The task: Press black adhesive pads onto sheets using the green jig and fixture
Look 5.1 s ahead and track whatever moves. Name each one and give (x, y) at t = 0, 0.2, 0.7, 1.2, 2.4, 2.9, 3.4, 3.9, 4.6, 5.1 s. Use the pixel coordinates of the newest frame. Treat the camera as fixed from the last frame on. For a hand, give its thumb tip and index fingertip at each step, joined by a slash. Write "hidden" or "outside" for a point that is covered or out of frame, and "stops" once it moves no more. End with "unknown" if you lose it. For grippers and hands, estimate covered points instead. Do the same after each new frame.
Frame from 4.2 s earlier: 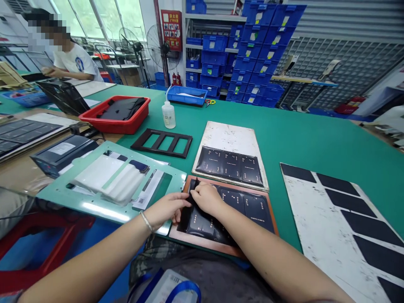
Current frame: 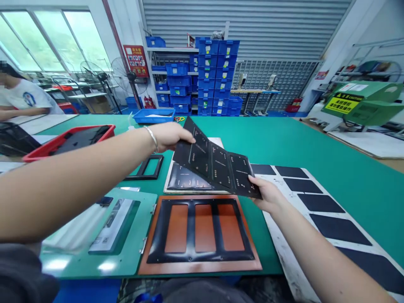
green hinged jig plate: (101, 234) (101, 234) (101, 234) (101, 234) (101, 234) (76, 203) (205, 231) (205, 229) (204, 227) (200, 227)
black three-window sheet: (216, 164) (203, 162) (200, 168) stops
black adhesive pad: (263, 169) (263, 169) (263, 169) (263, 169) (277, 165) (300, 182) (310, 180) (237, 220) (234, 223) (230, 225)
left hand: (196, 142)/(196, 143) (182, 156)/(181, 158) (179, 165)/(177, 165) (178, 161)/(176, 161) outside/(149, 295) (125, 291)/(123, 297) (183, 254)/(190, 234) (219, 260)/(215, 205) (219, 262)/(216, 207) (217, 260)/(219, 209)
right hand: (245, 177)/(241, 175) (227, 165)/(228, 165) (222, 171)/(229, 172) (230, 167)/(235, 168) (285, 162)/(293, 150) (310, 178)/(320, 163) (325, 175)/(336, 164) (236, 202)/(233, 194) (230, 204)/(226, 199) (221, 228)/(222, 201)

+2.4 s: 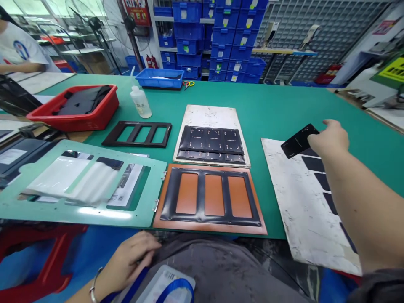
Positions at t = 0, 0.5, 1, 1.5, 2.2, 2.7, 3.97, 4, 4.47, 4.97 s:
green hinged jig plate: (85, 185) (82, 161) (216, 198) (215, 196) (215, 195) (211, 194) (213, 193) (212, 192) (211, 190) (212, 197)
black adhesive pad: (300, 141) (327, 159) (348, 156) (248, 192) (243, 194) (238, 195) stops
black adhesive pad: (315, 163) (315, 163) (315, 163) (315, 163) (315, 163) (315, 163) (324, 165) (324, 164) (343, 153) (294, 168)
left hand: (152, 248)/(162, 243) (142, 239)/(140, 243) (194, 216)/(200, 199) (226, 223)/(225, 176) (226, 224)/(226, 178) (224, 223)/(229, 180) (223, 222)/(229, 179) (223, 222)/(229, 179) (225, 224)/(229, 179) (203, 223)/(208, 175)
right hand: (314, 136)/(328, 122) (348, 155)/(368, 137) (380, 151)/(402, 137) (251, 174)/(248, 166) (242, 176)/(238, 171) (231, 197)/(233, 173) (303, 158)/(325, 150) (303, 158)/(324, 149) (349, 151)/(357, 141) unknown

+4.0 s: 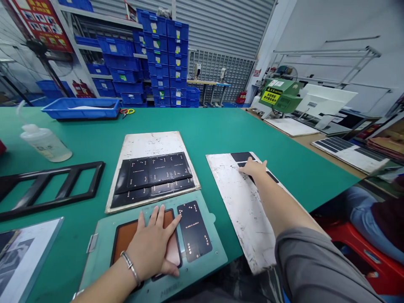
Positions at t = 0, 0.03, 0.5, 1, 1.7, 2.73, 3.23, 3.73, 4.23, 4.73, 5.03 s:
green hinged jig plate: (158, 248) (157, 248) (154, 246) (156, 255) hidden (155, 254) (159, 246) (161, 244) (156, 257) (153, 262) (150, 262)
black adhesive pad: (252, 169) (253, 169) (258, 159) (230, 183) (158, 245) (163, 245) stops
black adhesive pad: (242, 157) (242, 157) (242, 157) (242, 157) (242, 157) (242, 157) (239, 157) (248, 157) (218, 159) (127, 256) (122, 263)
left hand: (178, 281)/(180, 216) (178, 282)/(180, 216) (181, 284)/(180, 216) (151, 301)/(155, 221) unknown
right hand: (239, 168)/(249, 158) (239, 168)/(249, 158) (260, 157)/(262, 149) unknown

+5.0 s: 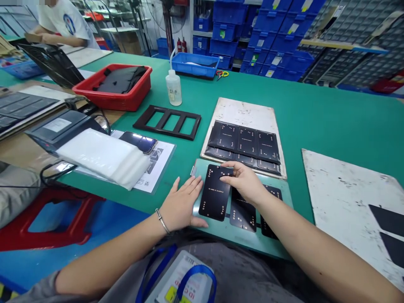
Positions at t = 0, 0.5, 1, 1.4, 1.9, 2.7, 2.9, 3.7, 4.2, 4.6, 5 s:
left hand: (209, 228)/(205, 182) (208, 227)/(205, 181) (205, 228)/(208, 190) (210, 227)/(216, 185) (210, 228)/(219, 191) (200, 243)/(218, 224) (194, 235)/(209, 220) (195, 235)/(206, 219) (197, 234)/(205, 219) (240, 227)/(236, 194) (239, 235)/(236, 194)
right hand: (220, 180)/(221, 167) (222, 180)/(219, 169) (217, 208)/(216, 186) (216, 220)/(216, 188) (218, 222)/(221, 191) (244, 228)/(237, 205) (215, 225)/(208, 204) (209, 220)/(207, 198) (213, 242)/(209, 217) (250, 223)/(245, 201) (280, 211)/(286, 196)

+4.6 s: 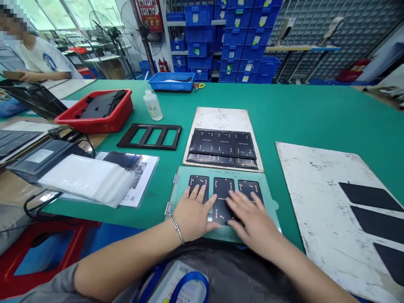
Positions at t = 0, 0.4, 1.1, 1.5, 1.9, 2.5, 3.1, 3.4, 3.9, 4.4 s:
green hinged jig plate: (223, 202) (223, 202) (225, 202) (245, 198) (98, 168) (99, 185) stops
black three-window sheet: hidden hidden hidden (221, 200) (221, 200) (221, 200) (221, 202) (217, 202) (228, 196) (232, 160)
black adhesive pad: (251, 198) (251, 198) (251, 198) (251, 198) (251, 198) (251, 198) (252, 200) (251, 199) (262, 205) (268, 166)
black adhesive pad: (223, 200) (223, 200) (223, 200) (223, 200) (223, 200) (223, 200) (221, 196) (222, 197) (237, 198) (238, 160)
black adhesive pad: (198, 194) (198, 194) (198, 194) (198, 194) (198, 194) (198, 194) (192, 204) (195, 204) (211, 189) (211, 152)
left hand: (221, 226)/(216, 195) (221, 234)/(217, 195) (220, 246)/(223, 197) (202, 237)/(212, 189) (136, 210)/(141, 195) (163, 207)/(169, 193) (166, 209)/(170, 193) (179, 194)/(182, 199) (204, 202)/(208, 204) (205, 159)/(201, 163)
right hand: (230, 220)/(224, 200) (258, 204)/(264, 189) (254, 202)/(262, 175) (299, 178)/(295, 150) (223, 206)/(221, 184) (184, 203)/(184, 182) (181, 186)/(184, 192) (189, 184)/(190, 194) (241, 248)/(224, 240) (277, 182)/(276, 181)

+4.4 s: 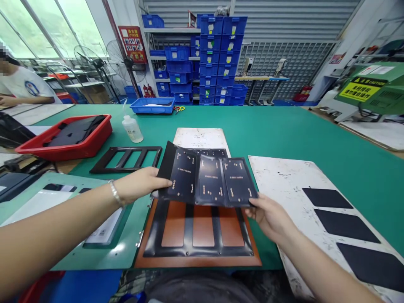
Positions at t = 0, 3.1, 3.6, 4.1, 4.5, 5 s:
green hinged jig plate: (69, 221) (69, 221) (117, 221) (164, 222) (200, 223) (201, 224)
black three-window sheet: (205, 179) (200, 154) stops
black adhesive pad: (238, 182) (220, 153) stops
black adhesive pad: (210, 179) (203, 153) stops
black adhesive pad: (183, 174) (186, 153) stops
black adhesive pad: (326, 198) (299, 187) (270, 192) (293, 178) (244, 211) (232, 217)
right hand: (246, 197)/(246, 196) (273, 194)/(293, 178) (259, 205)/(263, 180) (302, 173)/(303, 156) (250, 190)/(247, 171) (231, 199)/(227, 188)

